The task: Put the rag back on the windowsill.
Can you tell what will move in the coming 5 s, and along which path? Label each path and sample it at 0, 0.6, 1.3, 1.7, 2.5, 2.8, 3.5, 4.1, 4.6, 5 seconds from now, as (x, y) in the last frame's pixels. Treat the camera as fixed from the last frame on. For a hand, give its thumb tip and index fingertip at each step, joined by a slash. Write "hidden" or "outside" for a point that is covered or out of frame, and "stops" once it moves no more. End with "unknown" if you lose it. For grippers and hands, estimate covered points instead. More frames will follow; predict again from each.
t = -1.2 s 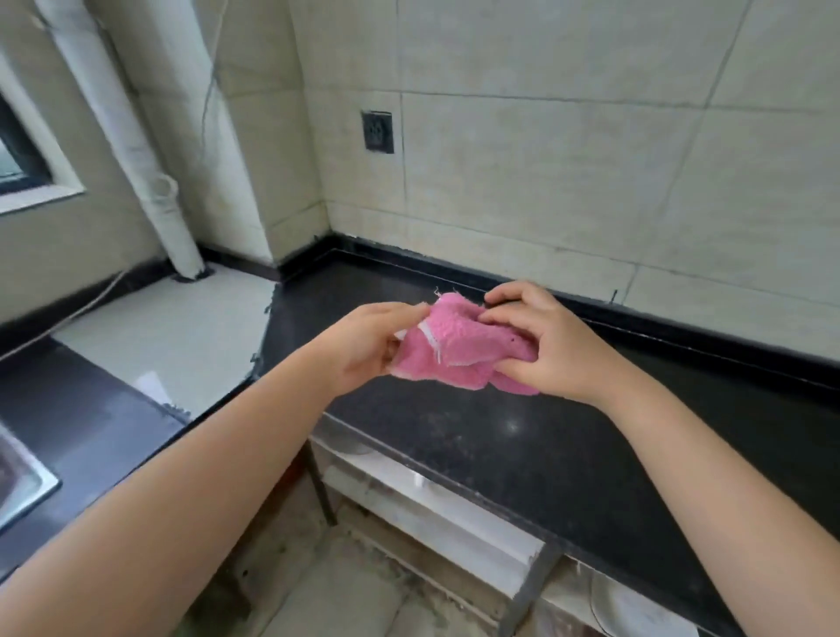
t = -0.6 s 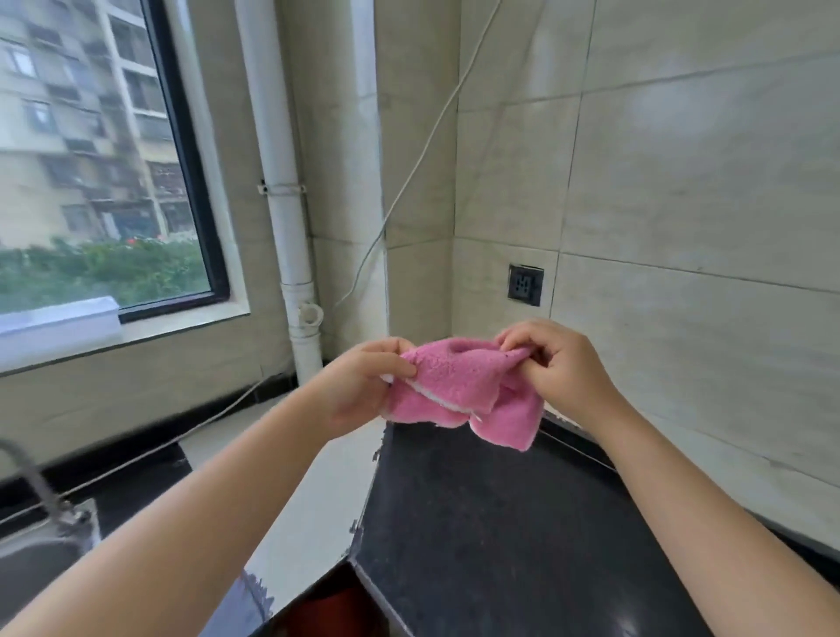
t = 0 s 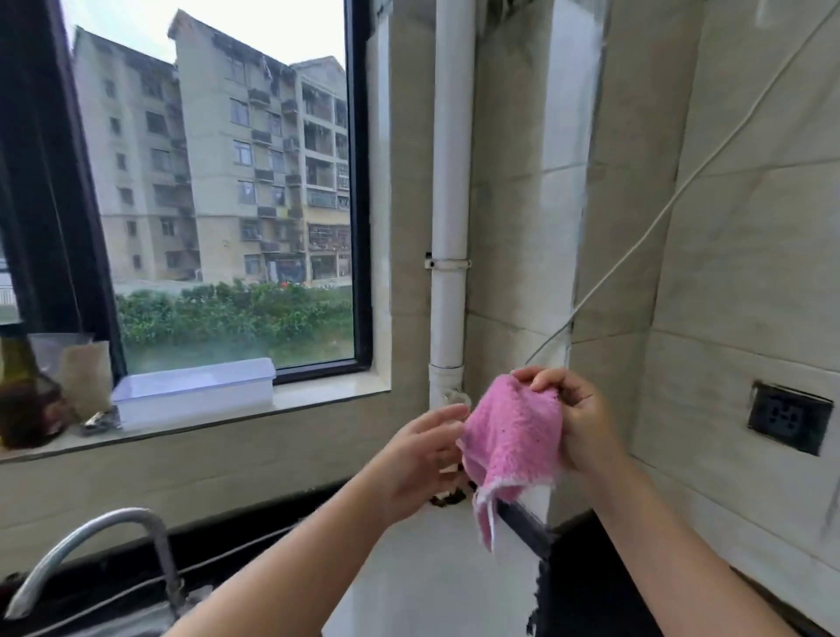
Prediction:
pink rag: (512, 443) (381, 362) (351, 379) (364, 375) (341, 399) (349, 403) (315, 377) (353, 363) (351, 351) (340, 342)
left hand: (481, 436)/(483, 417) (333, 339)/(330, 327) (318, 347)/(329, 332) (331, 342)/(330, 327) (341, 356)/(339, 349) (333, 360)/(338, 356) (329, 322)/(321, 318) (322, 356)/(322, 340) (332, 353)/(331, 326) (318, 327)/(322, 322)
right hand: (520, 405)/(526, 397) (417, 346)/(408, 341) (383, 340)/(394, 329) (390, 325)/(413, 327) (353, 364)/(365, 353) (348, 366)/(363, 351) (338, 364)/(347, 352) (348, 332)/(341, 329) (359, 333)/(347, 330) (356, 320)/(353, 317)

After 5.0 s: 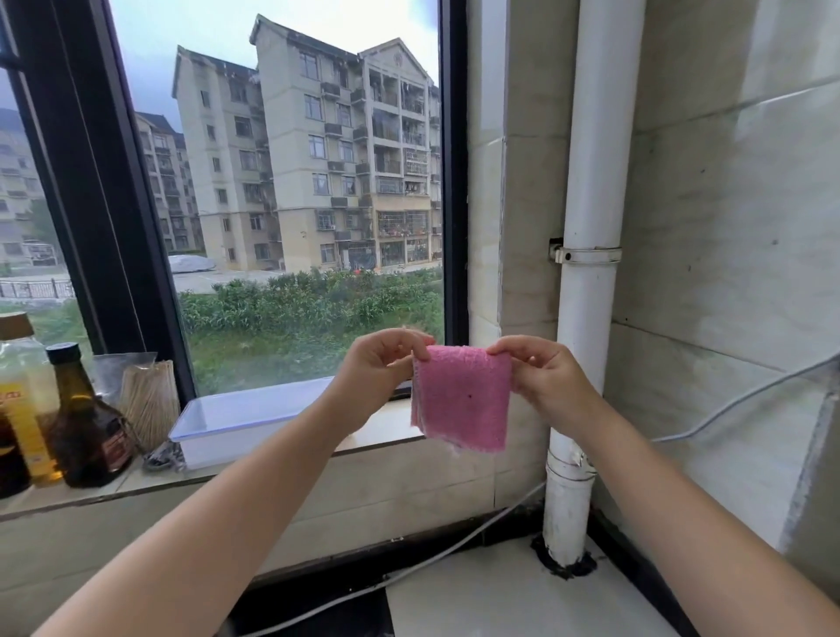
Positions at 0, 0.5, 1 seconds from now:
pink rag: (462, 397) (436, 422) (428, 409)
left hand: (421, 364)/(434, 365) (409, 407)/(415, 399) (406, 406)/(413, 397)
right hand: (487, 360)/(484, 357) (452, 404)/(440, 397) (441, 400)/(436, 394)

